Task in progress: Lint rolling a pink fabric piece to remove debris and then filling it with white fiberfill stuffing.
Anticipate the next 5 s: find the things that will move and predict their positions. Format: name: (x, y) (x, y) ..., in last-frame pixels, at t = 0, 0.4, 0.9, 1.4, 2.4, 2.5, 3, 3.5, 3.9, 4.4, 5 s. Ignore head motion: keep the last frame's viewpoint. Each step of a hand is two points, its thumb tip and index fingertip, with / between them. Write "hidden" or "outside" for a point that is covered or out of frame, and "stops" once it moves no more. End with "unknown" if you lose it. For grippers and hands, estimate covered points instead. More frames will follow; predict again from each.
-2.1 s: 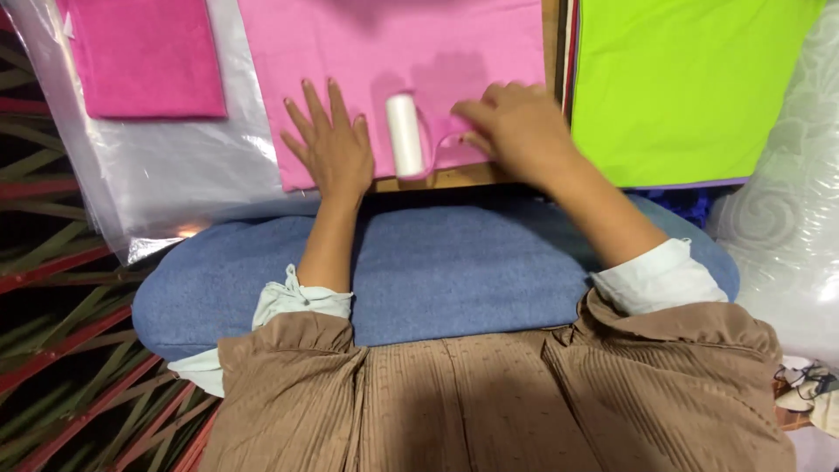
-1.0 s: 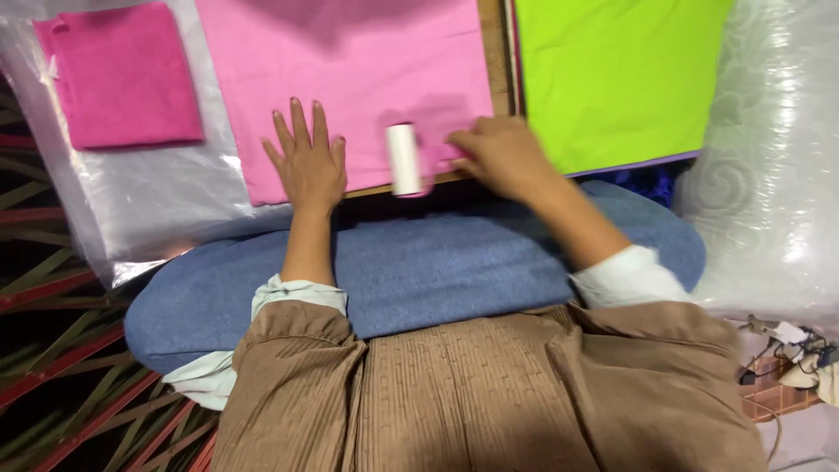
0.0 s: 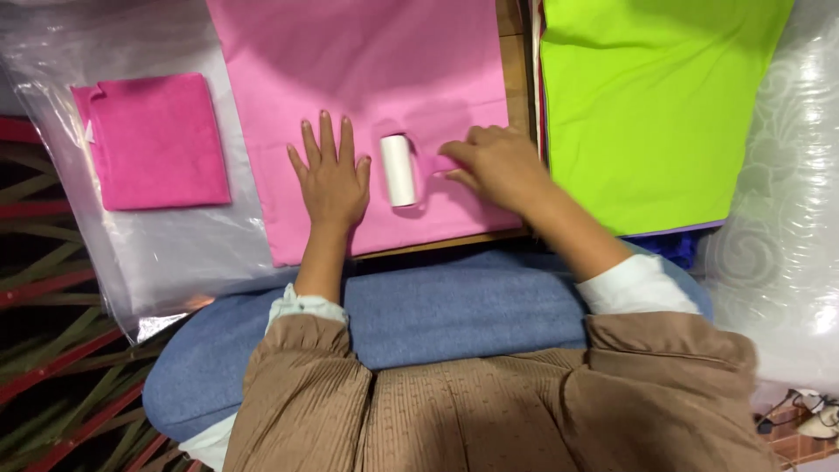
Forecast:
light pink fabric square: (367, 118) (367, 118) (367, 118) (367, 118) (391, 155) (400, 169) (392, 68) (419, 102) (411, 140) (415, 141) (399, 121)
pink-handled lint roller: (418, 168) (425, 125) (430, 90) (418, 53) (474, 161) (477, 171) (594, 5) (549, 225) (583, 252) (432, 104) (444, 139)
left hand: (366, 160)/(344, 122) (345, 130)/(317, 93) (346, 91)/(321, 52) (325, 70)/(307, 26) (358, 130)/(362, 137) (358, 172)/(373, 176) outside (295, 242)/(299, 243) (341, 196)/(329, 173) (334, 77)/(313, 45) (375, 171)/(350, 141)
right hand: (455, 176)/(453, 155) (466, 136)/(460, 113) (463, 98)/(466, 72) (455, 58)/(455, 28) (524, 141)/(501, 125) (524, 138)/(506, 126) outside (585, 221)/(599, 202) (634, 254)/(617, 223) (471, 121)/(459, 110) (481, 153)/(480, 127)

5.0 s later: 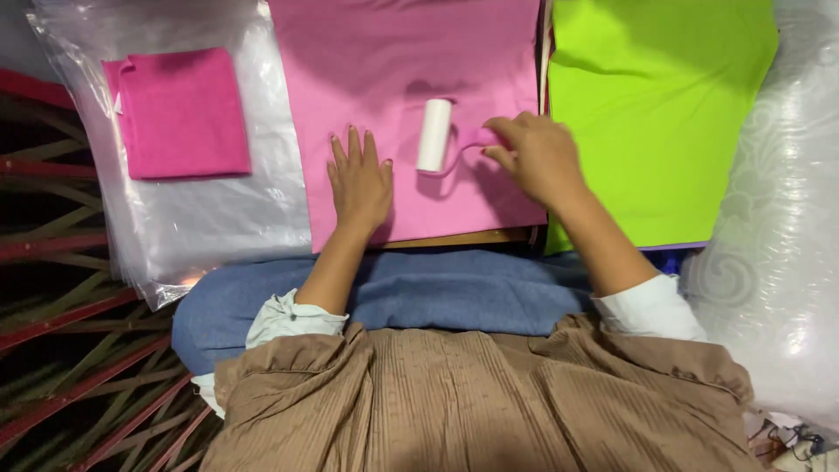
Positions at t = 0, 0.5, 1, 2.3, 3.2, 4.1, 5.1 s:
light pink fabric square: (417, 111) (417, 111) (417, 111) (417, 111) (417, 111) (408, 123) (400, 151)
pink-handled lint roller: (455, 136) (454, 209) (448, 223) (548, 168) (511, 89) (478, 145) (452, 119)
left hand: (387, 162)/(365, 133) (387, 191)/(363, 159) (391, 180)/(366, 149) (376, 182)/(347, 151) (358, 121)/(336, 84) (314, 169)/(282, 145) (358, 124)/(335, 88)
right hand: (488, 151)/(490, 127) (491, 217)/(490, 195) (484, 230)/(484, 210) (572, 173)/(573, 156) (540, 96)/(540, 81) (510, 178)/(506, 169) (482, 128)/(482, 108)

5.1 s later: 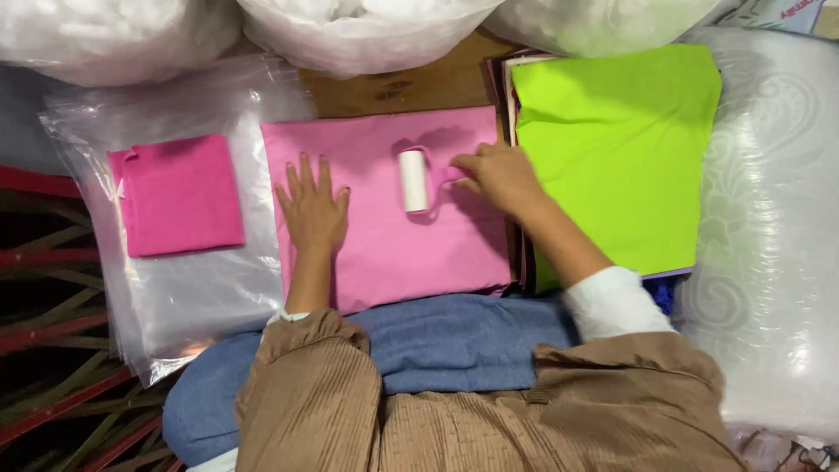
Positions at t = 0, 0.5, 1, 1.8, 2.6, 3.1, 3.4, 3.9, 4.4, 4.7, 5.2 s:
light pink fabric square: (391, 210) (391, 210) (391, 210) (382, 217) (387, 202) (392, 205) (415, 242) (388, 241) (387, 168) stops
pink-handled lint roller: (430, 178) (436, 143) (460, 106) (469, 246) (469, 262) (469, 262) (502, 279) (510, 199) (426, 107) (420, 149) (480, 196)
left hand: (345, 190)/(322, 160) (343, 151)/(321, 123) (344, 151)/(329, 122) (380, 239)/(358, 209) (432, 133)/(429, 100) (449, 139)/(434, 144) (364, 194)/(361, 201) (230, 191)/(231, 192) (258, 120)/(233, 106) (334, 185)/(314, 157) (354, 229)/(327, 203)
right hand: (459, 184)/(457, 166) (469, 146)/(467, 132) (482, 110)/(486, 94) (507, 253)/(502, 232) (490, 290)/(491, 276) (489, 289)/(492, 269) (544, 302)/(542, 272) (580, 202)/(561, 173) (454, 98)/(457, 90) (453, 163)/(449, 141) (511, 208)/(508, 188)

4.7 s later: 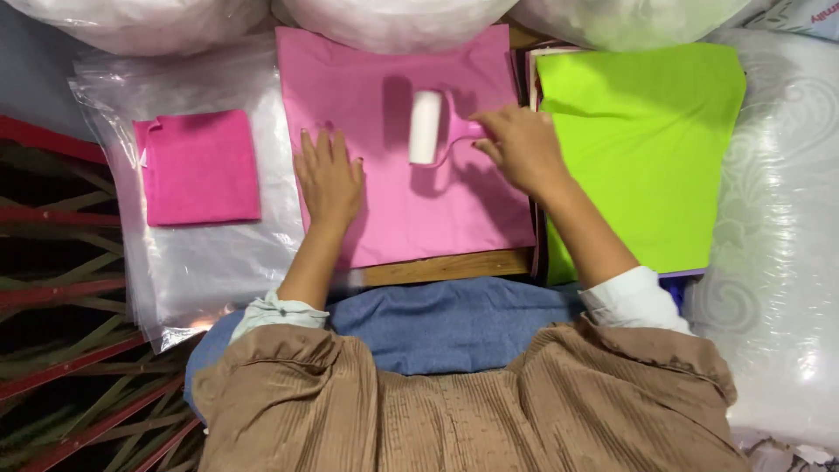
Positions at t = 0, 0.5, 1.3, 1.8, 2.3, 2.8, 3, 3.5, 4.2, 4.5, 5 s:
pink-handled lint roller: (443, 128) (501, 179) (533, 238) (542, 233) (537, 172) (539, 137) (438, 149) (450, 227) (530, 247) (522, 228) (486, 221)
left hand: (355, 161)/(336, 133) (371, 207)/(346, 180) (376, 235)/(351, 207) (378, 231)/(349, 205) (365, 199)/(339, 174) (354, 164)/(328, 135) (386, 166)/(365, 135) (393, 221)/(372, 192) (372, 235)/(347, 210) (437, 149)/(421, 123) (474, 55)/(491, 28)
right hand: (475, 145)/(473, 122) (531, 192)/(530, 172) (554, 247)/(552, 233) (557, 235)/(556, 220) (550, 179)/(548, 163) (551, 144)/(550, 129) (477, 161)/(472, 141) (486, 230)/(482, 211) (554, 257)/(551, 239) (534, 262)/(529, 249) (500, 252)/(504, 237)

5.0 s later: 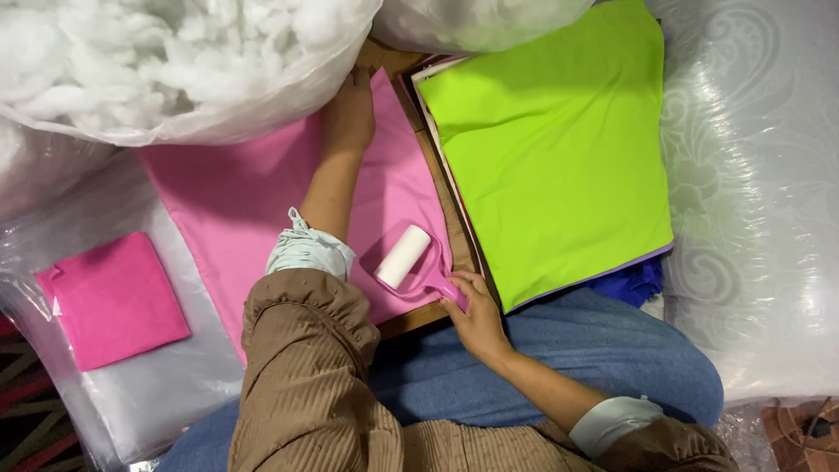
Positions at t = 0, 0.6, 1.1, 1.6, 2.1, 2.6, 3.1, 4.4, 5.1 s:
light pink fabric square: (308, 210) (284, 305) (291, 324) (324, 233) (329, 234) (329, 234) (329, 234) (312, 223) (313, 231)
pink-handled lint roller: (421, 267) (461, 348) (411, 268) (336, 142) (339, 184) (374, 241) (376, 309) (361, 238) (402, 231)
left hand: (356, 100)/(364, 67) outside outside (144, 195)/(143, 215) (244, 243)/(240, 231) (271, 280)/(244, 251) (278, 310)/(249, 284) (297, 236)/(282, 211) (289, 292)/(255, 271)
right hand: (442, 298)/(445, 278) (514, 381)/(517, 359) (488, 301)/(488, 268) (382, 152)/(372, 128) (384, 205)/(372, 174) (403, 247)/(393, 227) (403, 316)/(395, 296) (398, 250)/(388, 231) (437, 239)/(428, 221)

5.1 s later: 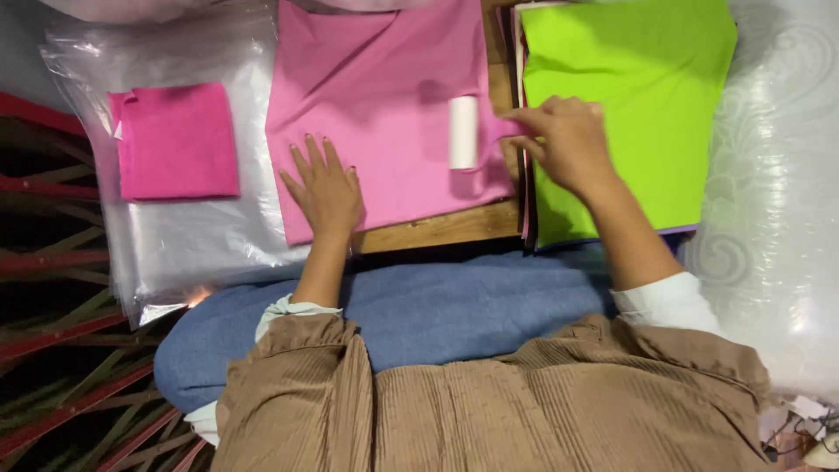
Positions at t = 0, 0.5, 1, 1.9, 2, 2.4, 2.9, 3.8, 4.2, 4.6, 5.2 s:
light pink fabric square: (383, 115) (383, 115) (383, 115) (383, 115) (383, 115) (383, 115) (383, 115) (383, 115) (382, 123) (399, 151) (403, 146)
pink-handled lint roller: (481, 130) (504, 176) (524, 190) (546, 184) (501, 192) (545, 177) (535, 144) (509, 113) (443, 118) (460, 186) (493, 121)
left hand: (351, 172)/(325, 143) (348, 202)/(320, 177) (335, 210)/(316, 181) (331, 200)/(305, 173) (343, 192)/(319, 165) (332, 195)/(302, 170) (326, 181)/(300, 156) (339, 133)/(323, 104) (385, 194)/(374, 182) (412, 246)/(396, 247) (330, 132)/(313, 110)
right hand: (512, 144)/(508, 125) (530, 188)/(527, 171) (549, 200)/(545, 184) (559, 188)/(558, 175) (531, 198)/(527, 180) (554, 180)/(553, 166) (544, 150)/(541, 135) (522, 121)/(522, 102) (475, 157)/(469, 159) (498, 203)/(490, 195) (508, 126)/(507, 109)

